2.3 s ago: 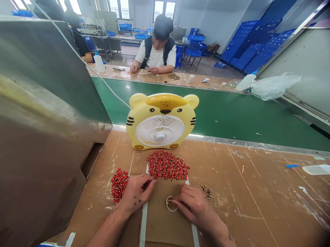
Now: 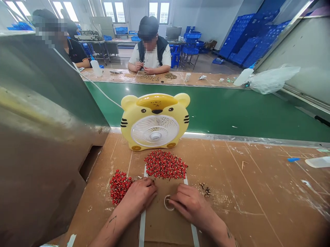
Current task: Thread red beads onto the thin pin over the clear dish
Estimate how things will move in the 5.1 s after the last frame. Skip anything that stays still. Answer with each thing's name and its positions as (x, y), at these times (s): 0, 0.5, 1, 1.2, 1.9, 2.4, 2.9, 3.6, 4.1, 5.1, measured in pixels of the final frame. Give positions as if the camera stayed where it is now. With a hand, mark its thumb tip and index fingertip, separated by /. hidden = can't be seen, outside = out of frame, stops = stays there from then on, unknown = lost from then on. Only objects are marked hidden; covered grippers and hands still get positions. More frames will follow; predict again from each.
thin wooden toothpick: (168, 199) (168, 200) (167, 201) (168, 199) (169, 204) (168, 183) (172, 189) (170, 202) stops
left hand: (154, 192)/(155, 196) (154, 189)/(155, 195) (156, 189)/(160, 194) (157, 185)/(163, 188) (158, 182)/(158, 180) (160, 186)/(160, 183) (160, 186)/(160, 183) (160, 185)/(159, 181) (160, 184)/(158, 181) (159, 185)/(161, 184)
right hand: (171, 200)/(176, 207) (169, 201)/(172, 207) (170, 199)/(175, 208) (172, 197)/(177, 204) (171, 200)/(176, 208) (174, 181)/(175, 189) (177, 187)/(181, 195) (202, 184)/(201, 189) (198, 178)/(195, 180) (161, 185)/(162, 186)

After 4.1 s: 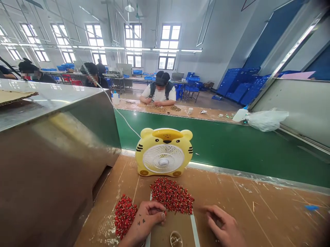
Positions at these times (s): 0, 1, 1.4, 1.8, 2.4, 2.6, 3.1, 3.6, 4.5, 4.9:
thin wooden toothpick: (177, 240) (177, 240) (177, 240) (177, 240) (177, 240) (177, 240) (177, 237) (176, 235) (179, 222) (178, 223)
small red bead: (166, 212) (166, 213) (166, 213) (166, 214) (185, 205) hidden hidden hidden hidden hidden
small red bead: hidden hidden hidden hidden hidden hidden hidden (166, 213) (169, 220) (169, 221)
left hand: (166, 214)/(164, 212) (166, 215)/(168, 215) (165, 215)/(168, 215) (166, 217)/(170, 214) (138, 209)/(138, 215) (139, 209)/(139, 219) (153, 199)/(152, 202) (166, 215)/(166, 211) (170, 223)/(170, 220) (170, 223)/(170, 221)
right hand: (205, 214)/(203, 216) (168, 215)/(168, 217) (168, 214)/(165, 216) (167, 213)/(165, 218) (188, 208)/(184, 207) (188, 229)/(184, 231) (179, 236)/(178, 243) (180, 238)/(177, 242) (187, 219)/(186, 227) (186, 219)/(186, 228)

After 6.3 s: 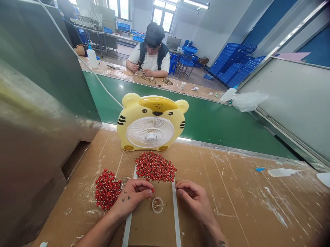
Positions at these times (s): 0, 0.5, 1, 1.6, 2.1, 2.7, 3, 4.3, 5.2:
small red bead: (153, 191) (155, 193) (156, 195) (155, 194) (155, 195) (163, 171) hidden hidden hidden
small metal bead cap: (176, 187) (158, 192) (157, 194) (156, 194) (156, 195) hidden hidden hidden hidden
left hand: (153, 193)/(153, 190) (154, 195)/(157, 193) (153, 194)/(159, 196) (152, 195)/(159, 195) (152, 194)/(156, 195) (128, 175)/(133, 173) (119, 182)/(121, 184) (118, 177)/(123, 178) (150, 190)/(151, 187)
right hand: (179, 189)/(177, 191) (159, 194)/(159, 194) (158, 194)/(158, 198) (158, 194)/(158, 199) (159, 193)/(158, 200) (165, 171)/(163, 172) (168, 185)/(166, 186) (160, 205)/(156, 207) (164, 205)/(163, 210)

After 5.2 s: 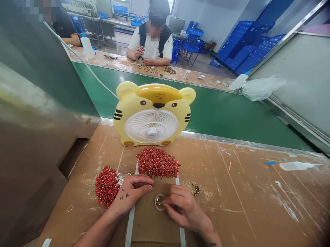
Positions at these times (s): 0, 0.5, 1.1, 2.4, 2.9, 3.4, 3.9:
thin wooden toothpick: (162, 202) (165, 187) (166, 196) (162, 204) stops
small metal bead cap: hidden hidden hidden (162, 185) (156, 186) (155, 187) (155, 179)
left hand: (153, 187)/(154, 184) (155, 188)/(155, 185) (157, 191)/(156, 186) (153, 189)/(155, 187) (153, 190)/(154, 188) (152, 190)/(154, 190) (151, 184)/(151, 172)
right hand: (167, 202)/(166, 207) (174, 186)/(172, 192) (172, 191)/(173, 198) (164, 189)/(162, 188) (157, 188)/(156, 191) (156, 189)/(153, 192) (158, 180)/(156, 183)

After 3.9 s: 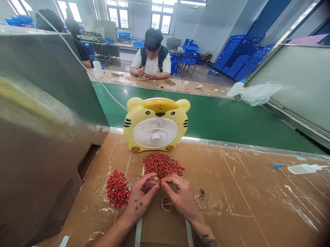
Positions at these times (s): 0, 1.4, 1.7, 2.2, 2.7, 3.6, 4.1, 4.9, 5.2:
thin wooden toothpick: (168, 204) (168, 204) (167, 203) (169, 205) (169, 205) (169, 205) (168, 203) (170, 190) (167, 190)
small red bead: hidden hidden hidden hidden (165, 183) (160, 185) (157, 186) (161, 188) (161, 189)
left hand: (157, 186)/(157, 175) (152, 178)/(151, 181) (150, 183)/(152, 187) (154, 187)/(157, 190) (163, 185)/(164, 189) (162, 186)/(160, 186) (157, 188)/(156, 184) (162, 191)/(162, 188) (162, 191)/(162, 189)
right hand: (163, 182)/(161, 184) (170, 204)/(169, 208) (170, 203)/(169, 207) (185, 202)/(182, 193) (187, 189)/(182, 191) (176, 210)/(175, 208) (171, 201)/(169, 205) (179, 189)/(178, 194) (175, 188)/(174, 193)

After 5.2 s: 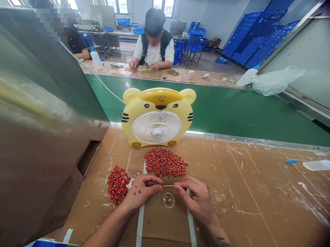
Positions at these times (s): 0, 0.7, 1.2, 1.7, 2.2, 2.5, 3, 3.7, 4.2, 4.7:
thin wooden toothpick: (169, 186) (170, 199) stops
small red bead: (162, 185) (162, 183) (161, 183) (161, 183) (161, 184) (161, 182) (161, 181) (159, 183) (180, 178) hidden
small metal bead cap: hidden hidden hidden (182, 184) (164, 181) (162, 181) (162, 180) (160, 182) hidden hidden
left hand: (164, 188)/(163, 185) (163, 186)/(162, 183) (162, 185)/(161, 182) (161, 187)/(162, 183) (162, 188)/(163, 184) (161, 186)/(162, 183) (161, 184)/(162, 183) (158, 184)/(160, 185) (150, 165)/(155, 162) (129, 194)/(134, 195)
right hand: (177, 185)/(176, 190) (207, 183)/(203, 185) (207, 186)/(204, 189) (183, 186)/(183, 188) (166, 185)/(164, 179) (165, 185)/(160, 180) (165, 185)/(162, 177) (160, 183)/(160, 179) (183, 182)/(179, 180) (174, 199)/(173, 203)

